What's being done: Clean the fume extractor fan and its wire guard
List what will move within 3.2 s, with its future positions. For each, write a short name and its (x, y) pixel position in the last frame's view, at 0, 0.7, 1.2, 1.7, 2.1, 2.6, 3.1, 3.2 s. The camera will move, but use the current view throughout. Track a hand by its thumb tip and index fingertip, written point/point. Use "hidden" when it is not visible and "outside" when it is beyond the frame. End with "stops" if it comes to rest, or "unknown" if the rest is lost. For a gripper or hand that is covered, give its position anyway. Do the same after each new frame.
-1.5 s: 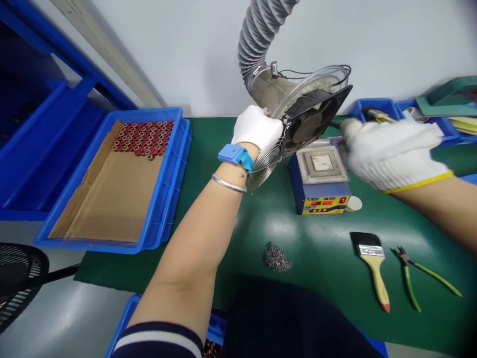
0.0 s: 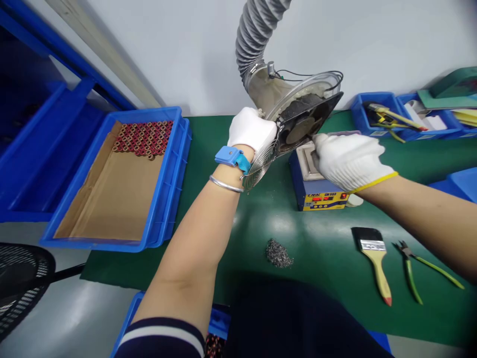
fume extractor fan with metal hood and hose: (297, 111) (289, 109) (289, 113) (292, 111) (290, 112) (283, 116) (283, 120) (285, 121)
round wire fan guard: (258, 164) (251, 166) (251, 168) (254, 167) (250, 168) (245, 170) stops
flat metal scraper blade: (311, 138) (302, 147) (297, 154) (300, 152) (294, 157) (289, 155) (274, 159) (274, 161)
left hand: (268, 125)/(266, 130) (265, 125)/(263, 129) (261, 126)/(260, 131) (261, 127)/(261, 131) (260, 126)/(261, 128) (254, 131)/(257, 133) stops
right hand: (333, 140)/(334, 141) (311, 148)/(319, 148) (303, 157)/(305, 154) (304, 157)/(308, 156) (301, 158)/(301, 158) (284, 164)/(284, 164) (279, 165)/(275, 168) (278, 165)/(274, 168)

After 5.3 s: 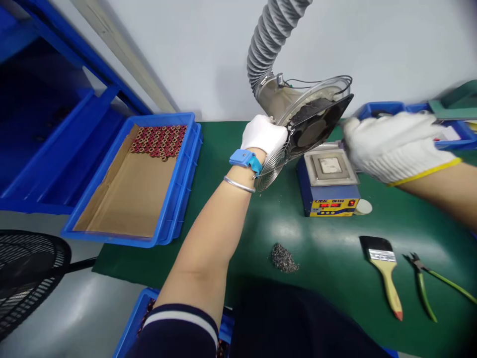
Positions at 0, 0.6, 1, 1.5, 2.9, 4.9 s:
fume extractor fan with metal hood and hose: (306, 114) (297, 116) (295, 118) (292, 120) (298, 120) (264, 161)
round wire fan guard: (269, 167) (260, 167) (254, 170) (252, 169) (259, 168) (236, 196)
flat metal scraper blade: (341, 124) (326, 142) (321, 140) (318, 132) (323, 126) (301, 192)
left hand: (283, 134)/(279, 132) (272, 129)/(270, 135) (270, 133)/(268, 134) (266, 132)/(267, 136) (274, 133)/(275, 133) (239, 180)/(248, 170)
right hand: (366, 135)/(357, 135) (329, 149)/(334, 147) (322, 146)/(321, 143) (310, 135)/(312, 136) (308, 135)/(315, 132) (302, 201)/(298, 198)

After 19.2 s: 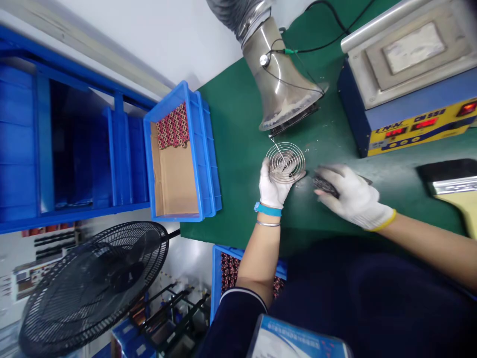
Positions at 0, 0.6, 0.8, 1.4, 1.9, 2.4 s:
steel wool scourer: (325, 184) (299, 147) (286, 163) (295, 156) (296, 148) (317, 144)
left hand: (268, 158)/(284, 153) (267, 158)/(282, 152) (267, 158)/(282, 150) (263, 157)/(279, 150) (259, 157)/(275, 148) (260, 156)/(271, 148)
right hand: (312, 194)/(304, 177) (289, 163)/(287, 147) (287, 165)/(284, 151) (292, 163)/(289, 150) (294, 159)/(290, 146) (308, 147)/(307, 132)

